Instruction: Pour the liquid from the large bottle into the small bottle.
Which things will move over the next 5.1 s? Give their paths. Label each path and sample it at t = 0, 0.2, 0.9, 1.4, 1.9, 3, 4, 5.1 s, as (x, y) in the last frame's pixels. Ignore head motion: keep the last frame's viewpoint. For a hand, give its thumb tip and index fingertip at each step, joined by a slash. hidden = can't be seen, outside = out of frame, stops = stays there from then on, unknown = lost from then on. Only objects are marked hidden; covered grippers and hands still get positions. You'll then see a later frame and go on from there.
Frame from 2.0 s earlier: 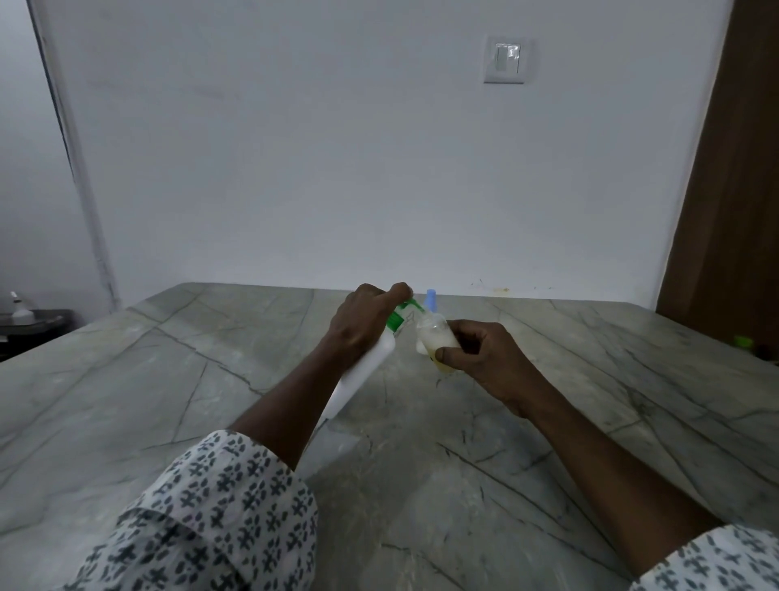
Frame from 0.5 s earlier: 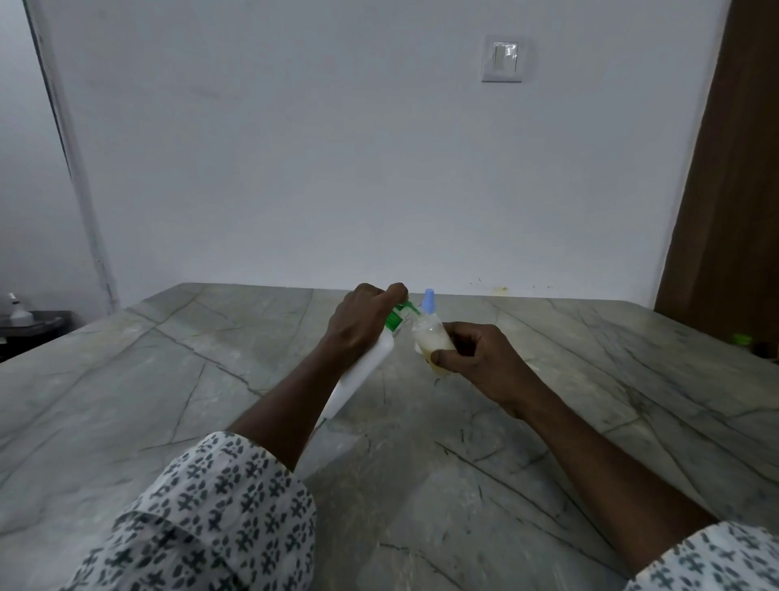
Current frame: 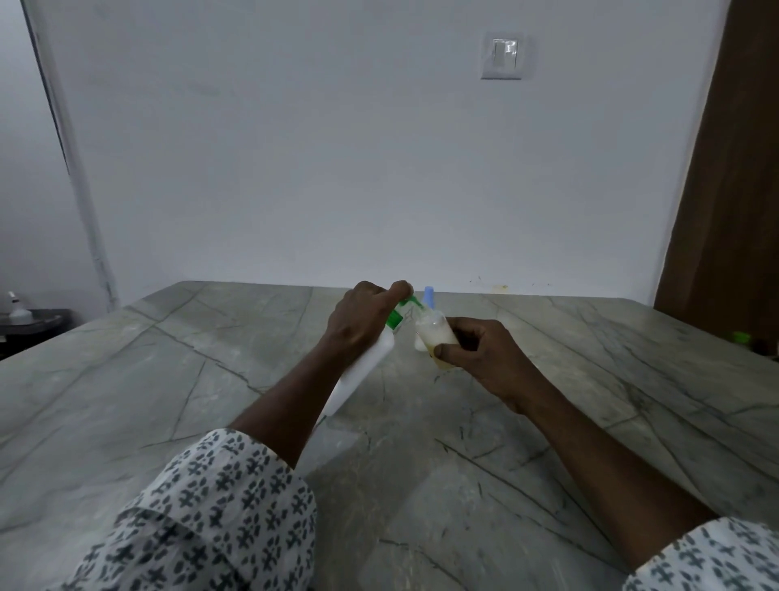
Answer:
left hand: (404, 280)/(410, 307) (407, 287)/(396, 316) (408, 288)/(406, 316) (408, 285)/(406, 311) (420, 276)/(407, 316) (399, 284)/(401, 306) (417, 279)/(405, 317) (404, 290)/(397, 312)

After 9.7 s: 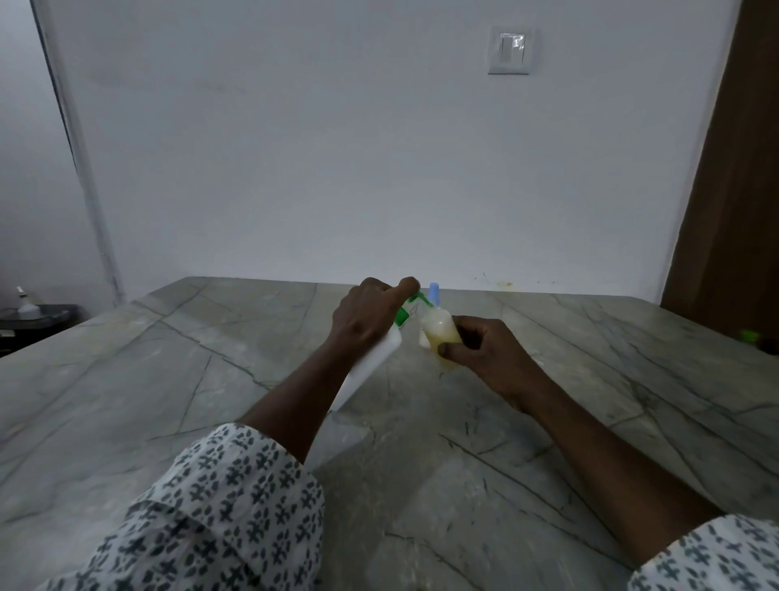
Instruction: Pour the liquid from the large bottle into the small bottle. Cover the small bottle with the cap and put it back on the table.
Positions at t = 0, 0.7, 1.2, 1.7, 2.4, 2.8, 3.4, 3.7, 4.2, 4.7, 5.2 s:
large white bottle with green pump: (374, 355) (360, 343) (349, 335) (344, 331) stops
small bottle of yellow liquid: (442, 338) (427, 332) (432, 341) (426, 358) (424, 359) (424, 360) (426, 356) stops
white pump cap with tube: hidden hidden hidden hidden hidden (480, 354) (499, 292) (514, 246) (453, 267) (432, 310) (432, 316)
left hand: (411, 284)/(408, 307) (390, 261)/(401, 295) (356, 250)/(381, 280) (337, 258)/(375, 286) (351, 325)/(328, 269) (290, 248)/(301, 254) (437, 365)/(403, 317) (448, 361)/(410, 325) (445, 357)/(411, 325) (444, 364)/(407, 322) (444, 366)/(407, 324)
right hand: (439, 347)/(437, 321) (425, 342)/(424, 318) (426, 352)/(429, 333) (419, 369)/(424, 341) (415, 376)/(423, 352) (508, 324)/(505, 317) (492, 345)/(473, 318) (503, 258)/(509, 237) (449, 286)/(451, 259) (435, 326)/(434, 294) (413, 331)/(430, 302)

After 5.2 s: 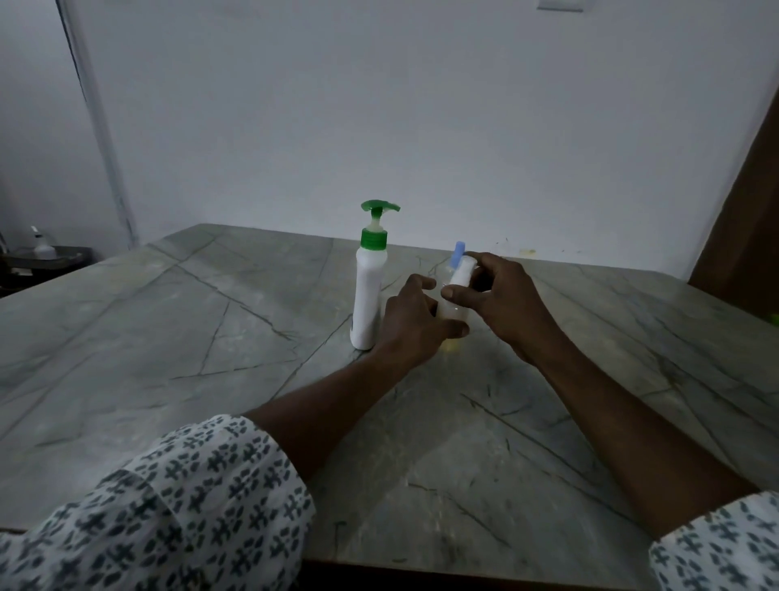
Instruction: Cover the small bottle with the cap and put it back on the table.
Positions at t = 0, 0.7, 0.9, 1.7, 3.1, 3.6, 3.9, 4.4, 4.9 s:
small bottle of yellow liquid: (453, 318) (453, 318) (453, 318) (453, 318) (454, 320) (453, 320) (453, 320) (475, 297) (517, 291)
white pump cap with tube: (463, 274) (457, 275) (460, 274) (460, 276) (461, 277) (460, 277) (462, 278) (499, 249) (529, 251)
left hand: (470, 327)/(433, 283) (470, 326)/(432, 281) (470, 325)/(431, 281) (470, 327)/(431, 281) (472, 325)/(432, 280) (471, 325)/(431, 279) (471, 325)/(432, 280) (467, 335)/(432, 266) (446, 315)/(426, 267)
right hand: (441, 289)/(458, 261) (454, 286)/(456, 283) (448, 290)/(462, 290) (483, 281)/(470, 282) (461, 287)/(462, 274) (457, 291)/(459, 279) (455, 288)/(461, 277) (488, 264)/(491, 268) (523, 263)/(533, 272)

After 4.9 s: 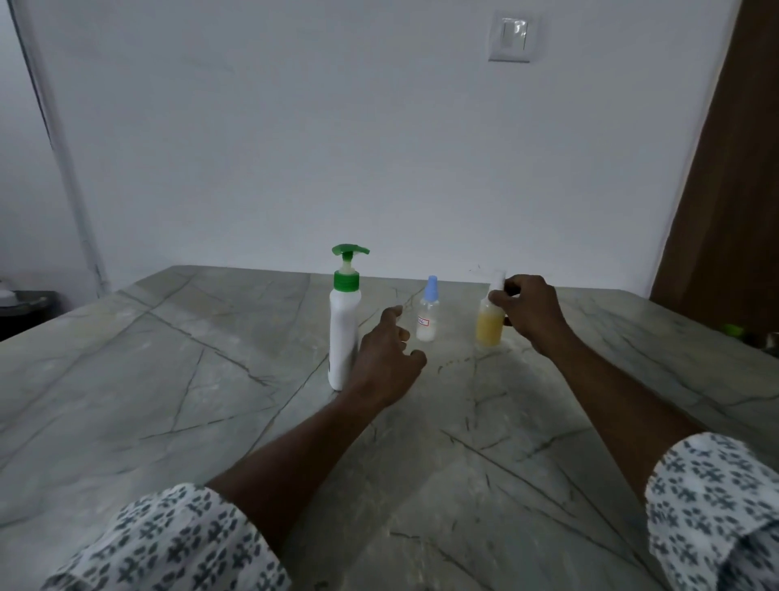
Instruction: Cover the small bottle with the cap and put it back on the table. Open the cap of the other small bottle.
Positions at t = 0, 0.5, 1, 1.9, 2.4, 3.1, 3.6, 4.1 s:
small clear bottle with red-marked label: (427, 320) (427, 320) (426, 321) (434, 352) stops
blue spray cap: (431, 289) (431, 289) (430, 289) (439, 319) stops
left hand: (422, 351)/(400, 304) (419, 353)/(409, 308) (421, 355)/(412, 308) (446, 368)/(425, 346) (445, 365)/(426, 352) stops
right hand: (492, 295)/(503, 302) (488, 301)/(504, 310) (434, 302)/(447, 298) (428, 350)/(431, 342) (423, 332)/(445, 339) (440, 327)/(451, 282) (436, 326)/(429, 309) (422, 328)/(438, 319)

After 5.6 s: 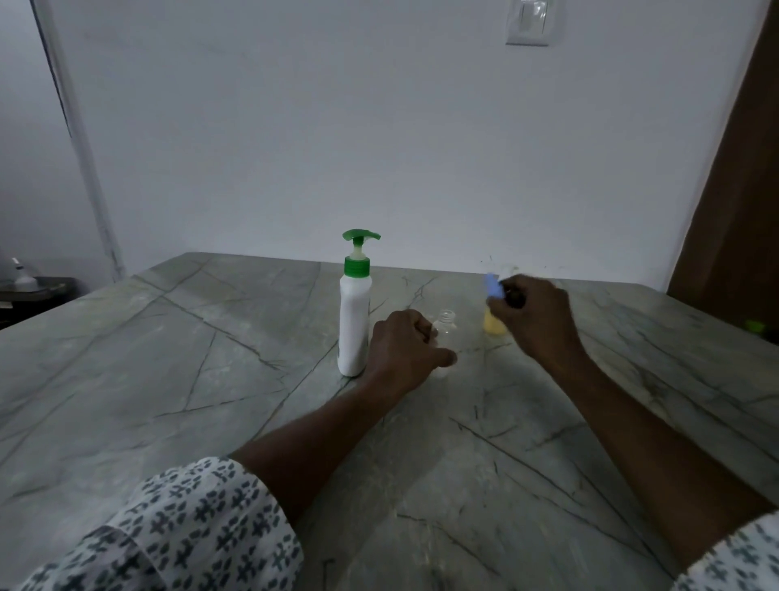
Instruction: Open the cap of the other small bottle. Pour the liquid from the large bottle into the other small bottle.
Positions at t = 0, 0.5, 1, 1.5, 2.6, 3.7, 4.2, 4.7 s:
small clear bottle with red-marked label: (443, 341) (443, 341) (451, 344) (443, 343) (439, 332) (393, 254) (381, 270) (433, 253)
blue spray cap: (494, 288) (468, 339) (472, 341) hidden hidden hidden hidden hidden
left hand: (458, 355)/(436, 338) (457, 354)/(433, 333) (464, 359)/(434, 317) (453, 354)/(433, 338) (326, 209)/(373, 236) (360, 214)/(400, 244) (349, 213)/(395, 263) (360, 213)/(383, 272)
right hand: (487, 297)/(494, 299) (478, 340)/(474, 317) (484, 345)/(487, 311) (435, 340)/(438, 344) (428, 326)/(430, 313) (378, 259)/(389, 226) (369, 291)/(381, 230) (418, 256)/(433, 230)

